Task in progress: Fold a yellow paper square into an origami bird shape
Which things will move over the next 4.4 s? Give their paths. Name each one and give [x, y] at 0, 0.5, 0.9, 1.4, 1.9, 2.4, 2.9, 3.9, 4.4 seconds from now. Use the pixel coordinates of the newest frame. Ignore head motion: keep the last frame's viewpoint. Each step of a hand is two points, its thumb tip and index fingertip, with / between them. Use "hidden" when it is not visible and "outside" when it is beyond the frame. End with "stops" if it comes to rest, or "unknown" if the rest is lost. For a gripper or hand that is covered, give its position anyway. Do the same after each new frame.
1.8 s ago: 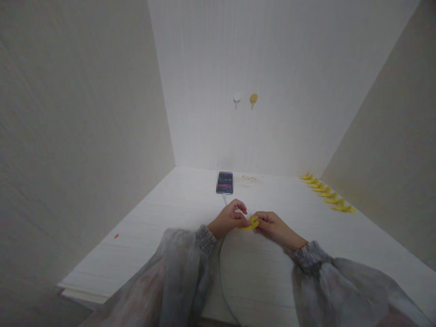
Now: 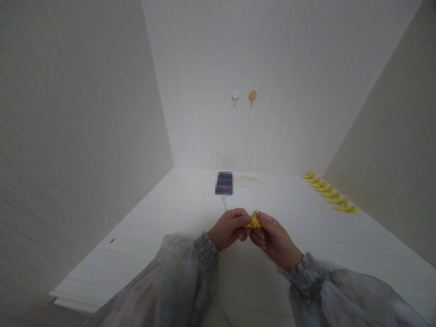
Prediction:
yellow origami paper bird: [253, 222] [253, 221] [253, 220] [253, 218] [252, 210] [252, 221] [253, 222] [253, 229] [253, 231]
left hand: [251, 217]/[246, 223] [249, 215]/[246, 222] [249, 215]/[246, 222] [249, 214]/[246, 221] [247, 210]/[246, 216] [250, 217]/[244, 208] [253, 224]/[246, 212] [251, 232]/[250, 224] [251, 235]/[251, 225]
right hand: [258, 213]/[259, 229] [259, 211]/[262, 231] [260, 211]/[262, 231] [259, 210]/[261, 229] [261, 213]/[260, 196] [261, 218]/[249, 209] [265, 216]/[259, 201] [266, 220]/[262, 215] [268, 218]/[263, 221]

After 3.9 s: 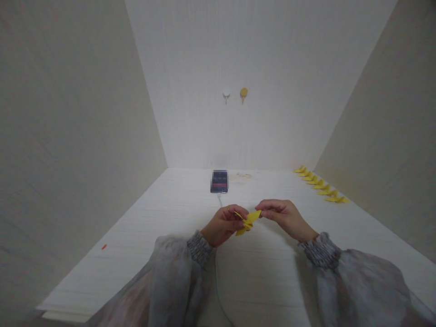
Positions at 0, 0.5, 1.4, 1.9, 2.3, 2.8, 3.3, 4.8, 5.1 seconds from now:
left hand: [246, 226]/[245, 218] [247, 229]/[246, 219] [248, 232]/[248, 225] [250, 233]/[249, 225] [251, 231]/[251, 225] [250, 232]/[250, 227] [252, 233]/[252, 228] [250, 223]/[251, 217] [250, 223]/[251, 217]
right hand: [261, 213]/[256, 209] [263, 211]/[258, 214] [262, 213]/[259, 215] [260, 212]/[260, 217] [259, 211]/[260, 217] [260, 204]/[260, 213] [255, 212]/[261, 223] [255, 215]/[248, 213] [255, 214]/[249, 212]

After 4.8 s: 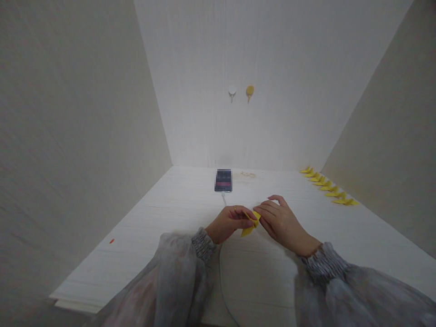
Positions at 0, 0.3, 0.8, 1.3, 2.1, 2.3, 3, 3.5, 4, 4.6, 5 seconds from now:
yellow origami paper bird: [252, 223] [252, 224] [252, 224] [252, 224] [254, 224] [253, 223] [253, 226] [254, 231] [248, 221] [243, 218] [243, 214]
left hand: [254, 225]/[255, 219] [253, 225]/[255, 218] [254, 226]/[255, 219] [254, 227]/[255, 220] [254, 228]/[255, 221] [254, 227]/[255, 221] [254, 229]/[256, 223] [255, 235]/[256, 228] [250, 224]/[252, 218] [244, 221]/[247, 215] [245, 216]/[245, 211]
right hand: [259, 216]/[252, 214] [259, 215]/[253, 213] [260, 214]/[254, 211] [261, 214]/[255, 212] [263, 214]/[254, 213] [263, 213]/[254, 210] [264, 215]/[256, 210] [265, 224]/[255, 224] [256, 206]/[247, 194] [233, 186]/[228, 178] [254, 189]/[253, 178]

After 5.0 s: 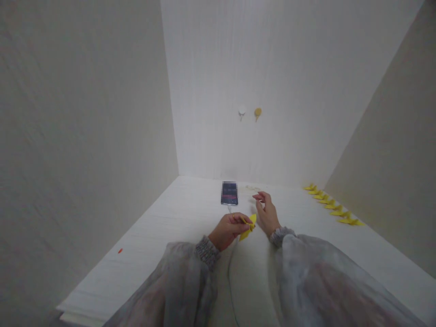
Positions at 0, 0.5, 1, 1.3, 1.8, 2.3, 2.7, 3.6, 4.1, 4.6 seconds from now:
yellow origami paper bird: [249, 226] [252, 238] [254, 236] [252, 232] [249, 214] [248, 226] [252, 230] [255, 228] [258, 233] [255, 235]
left hand: [252, 229]/[251, 223] [256, 239]/[257, 234] [257, 237]/[257, 233] [254, 233]/[254, 229] [247, 213]/[250, 207] [242, 210]/[241, 209] [247, 219]/[245, 215] [252, 225]/[251, 217] [253, 228]/[255, 222] [256, 240]/[258, 230]
right hand: [259, 203]/[258, 193] [260, 232]/[250, 225] [262, 228]/[254, 227] [265, 222]/[260, 222] [253, 220]/[249, 221] [252, 227]/[250, 234] [256, 231]/[253, 235] [259, 228]/[260, 237] [263, 233]/[262, 240] [259, 233]/[262, 244]

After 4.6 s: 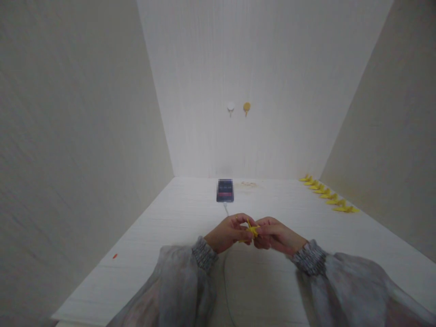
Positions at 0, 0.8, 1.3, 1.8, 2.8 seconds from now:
right hand: [256, 228]/[259, 239] [256, 223]/[246, 217] [256, 222]/[246, 216] [255, 222]/[248, 219] [257, 219]/[251, 219]

